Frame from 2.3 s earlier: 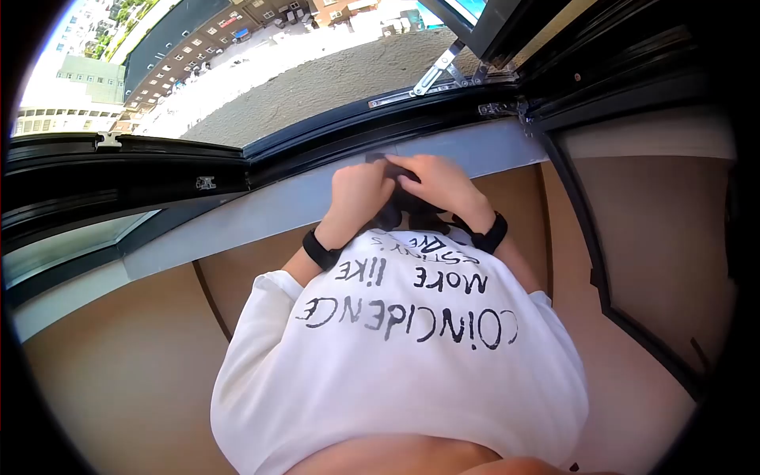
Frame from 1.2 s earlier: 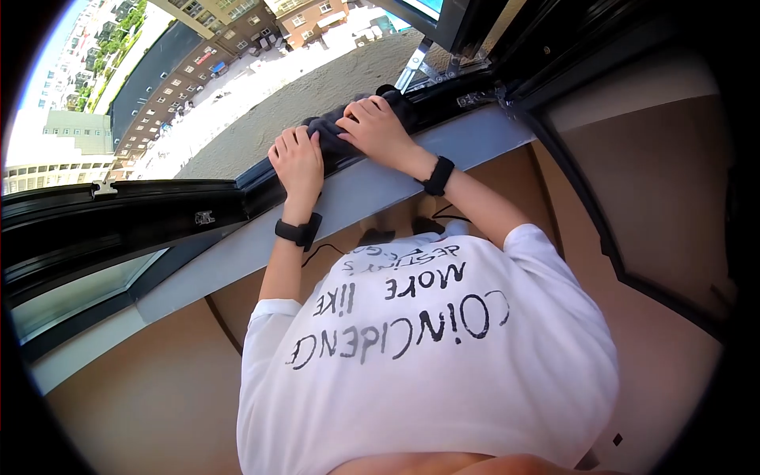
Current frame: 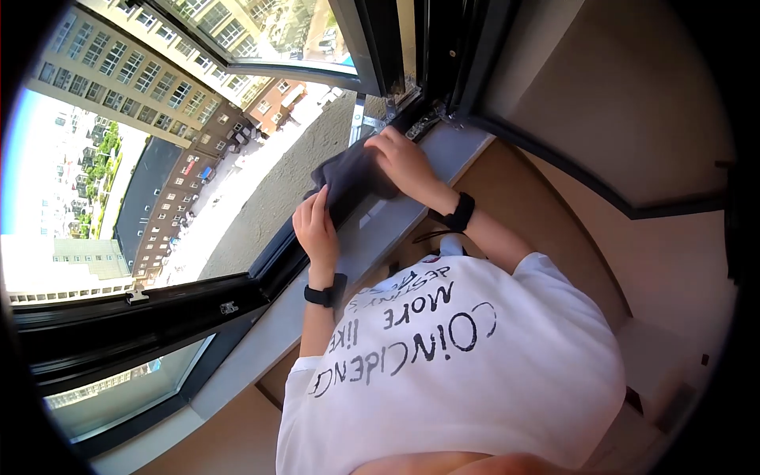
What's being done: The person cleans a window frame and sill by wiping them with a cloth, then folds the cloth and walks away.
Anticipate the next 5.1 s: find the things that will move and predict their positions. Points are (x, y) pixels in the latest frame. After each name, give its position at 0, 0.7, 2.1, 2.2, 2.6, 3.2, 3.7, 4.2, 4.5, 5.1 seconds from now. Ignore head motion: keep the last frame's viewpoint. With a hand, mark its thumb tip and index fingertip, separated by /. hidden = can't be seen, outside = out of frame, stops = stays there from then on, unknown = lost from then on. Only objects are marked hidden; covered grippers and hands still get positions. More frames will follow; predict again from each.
dark gray and purple cloth: (351, 178) (412, 116) (414, 116) (410, 116) (405, 119) (408, 115) (366, 142) (356, 175) (409, 135) (376, 162)
left hand: (323, 208)/(325, 187) (396, 139)/(406, 124) (387, 152)/(399, 131) (391, 154)/(400, 132) (398, 153)/(407, 133) (392, 146)/(400, 126) (354, 187)/(359, 164) (349, 217)/(356, 189) (402, 185)/(407, 150) (379, 213)/(382, 182)
right hand: (379, 149)/(370, 141) (421, 115)/(434, 95) (421, 114)/(448, 100) (410, 117)/(440, 100) (412, 113)/(429, 103) (413, 105)/(436, 86) (372, 153)/(376, 120) (373, 186)/(372, 157) (430, 148)/(438, 122) (396, 174)/(395, 163)

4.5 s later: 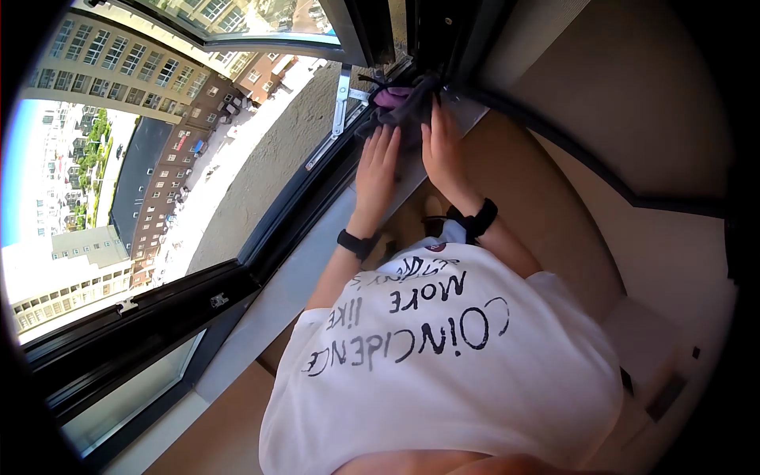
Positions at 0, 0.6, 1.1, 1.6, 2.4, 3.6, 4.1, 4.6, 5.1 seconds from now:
dark gray and purple cloth: (399, 110) (364, 140) (341, 219) (269, 258) (272, 280) (285, 287) (369, 204) (385, 197) (372, 208)
left hand: (392, 164)/(397, 127) (367, 194)/(370, 162) (359, 260)/(346, 232) (318, 280)/(301, 264) (305, 307)/(296, 295) (291, 306)/(269, 297) (358, 234)/(337, 215) (379, 231)/(363, 210) (352, 254)/(319, 235)
right hand: (423, 125)/(432, 97) (386, 152)/(384, 141) (361, 214)/(350, 193) (260, 264)/(242, 263) (280, 290)/(271, 289) (306, 301)/(290, 290) (389, 193)/(386, 172) (392, 201)/(368, 188) (354, 236)/(328, 229)

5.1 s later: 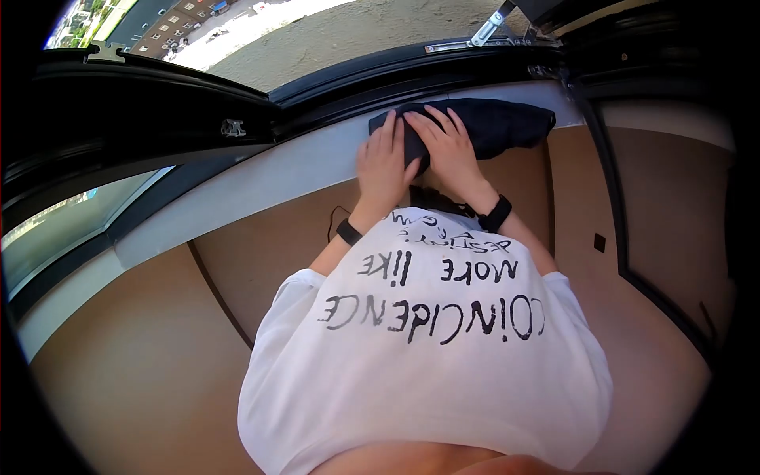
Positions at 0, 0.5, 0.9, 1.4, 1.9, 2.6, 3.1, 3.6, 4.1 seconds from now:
dark gray and purple cloth: (473, 128) (469, 125) (472, 125) (472, 125) (476, 126) (486, 128) (481, 129) (455, 131) (425, 130)
left hand: (415, 160)/(399, 119) (417, 156)/(405, 118) (420, 154)/(409, 120) (416, 163)/(410, 128) (416, 162)/(419, 130) (428, 148)/(428, 123) (426, 145)/(428, 118) (428, 143)/(426, 125) (420, 144)/(419, 121)
right hand: (430, 142)/(412, 119) (430, 133)/(407, 110) (430, 140)/(411, 115) (434, 138)/(416, 112) (441, 143)/(428, 116) (437, 132)/(421, 112) (437, 130)/(415, 108) (435, 129)/(412, 110) (432, 127)/(408, 109)

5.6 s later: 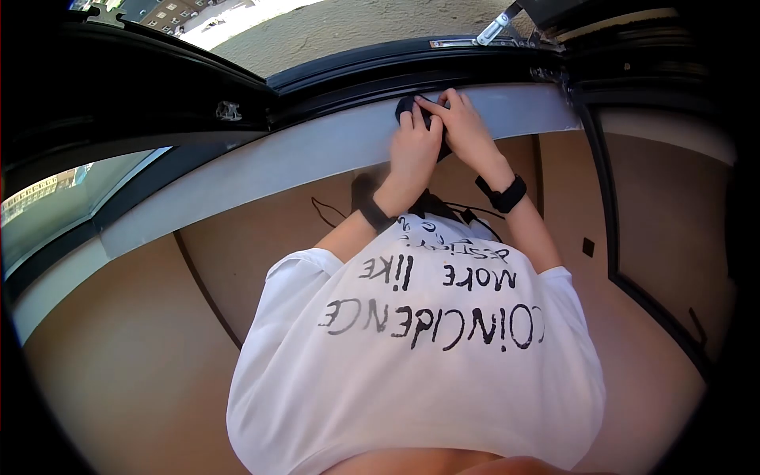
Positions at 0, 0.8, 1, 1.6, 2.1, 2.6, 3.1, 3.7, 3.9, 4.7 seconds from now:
dark gray and purple cloth: (427, 121) (396, 129) (423, 129) (408, 133) (407, 134) (431, 129) (430, 127) (440, 122) (433, 127) (419, 131)
left hand: (426, 134)/(428, 116) (388, 147)/(394, 121) (410, 142)/(418, 120) (399, 143)/(400, 122) (395, 143)/(396, 124) (419, 141)/(423, 118) (422, 140)/(422, 117) (437, 137)/(442, 115) (424, 143)/(426, 119) (409, 145)/(414, 120)
right hand: (442, 123)/(420, 99) (413, 127)/(389, 105) (437, 128)/(416, 104) (416, 121)/(388, 105) (409, 119)/(383, 106) (438, 117)/(411, 101) (431, 118)/(409, 103) (452, 118)/(432, 102) (436, 118)/(412, 103) (435, 123)/(408, 107)

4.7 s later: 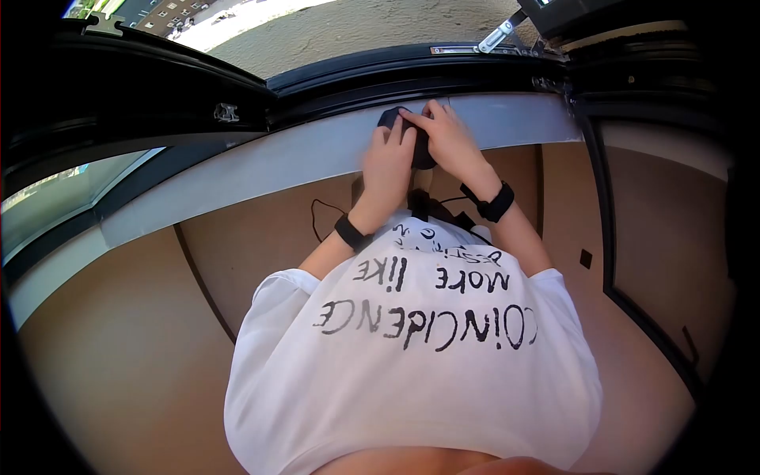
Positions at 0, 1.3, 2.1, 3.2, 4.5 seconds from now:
dark gray and purple cloth: (416, 138) (434, 126) (392, 138) (393, 138) (327, 150)
left hand: (405, 151)/(411, 126) (431, 139)/(436, 118) (384, 150)/(383, 123) (384, 151)/(376, 127) (325, 158)/(314, 134)
right hand: (432, 130)/(406, 113) (450, 127)/(430, 107) (397, 122)/(371, 112) (402, 127)/(371, 113) (332, 139)/(310, 126)

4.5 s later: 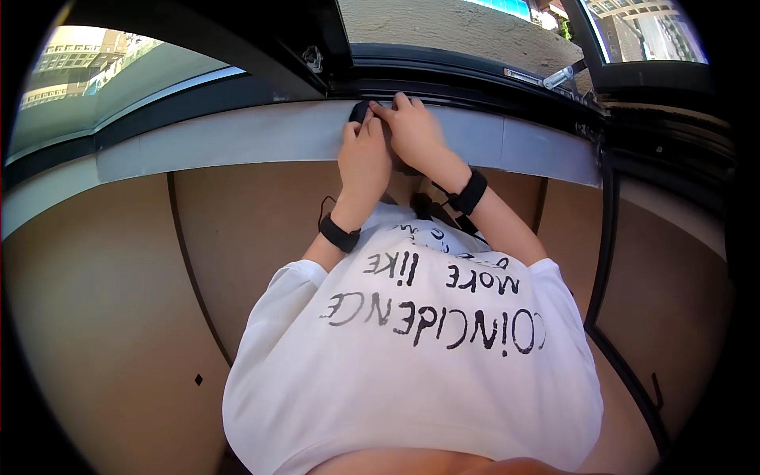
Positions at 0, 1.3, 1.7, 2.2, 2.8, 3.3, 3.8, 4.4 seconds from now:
dark gray and purple cloth: (385, 133) (414, 136) (392, 148) (424, 163) (477, 156) (525, 162) (531, 162) (531, 176)
left hand: (380, 140)/(378, 113) (401, 151)/(405, 116) (364, 142)/(365, 121) (404, 142)/(405, 128) (452, 133)/(468, 121) (504, 172)/(520, 163) (504, 178)/(525, 166) (509, 174)/(531, 164)
right hand: (393, 123)/(374, 104) (425, 131)/(406, 106) (416, 153)/(422, 129) (445, 174)/(447, 163) (496, 134)/(503, 135) (533, 137)/(535, 143) (540, 139)/(542, 143) (544, 186)/(543, 160)

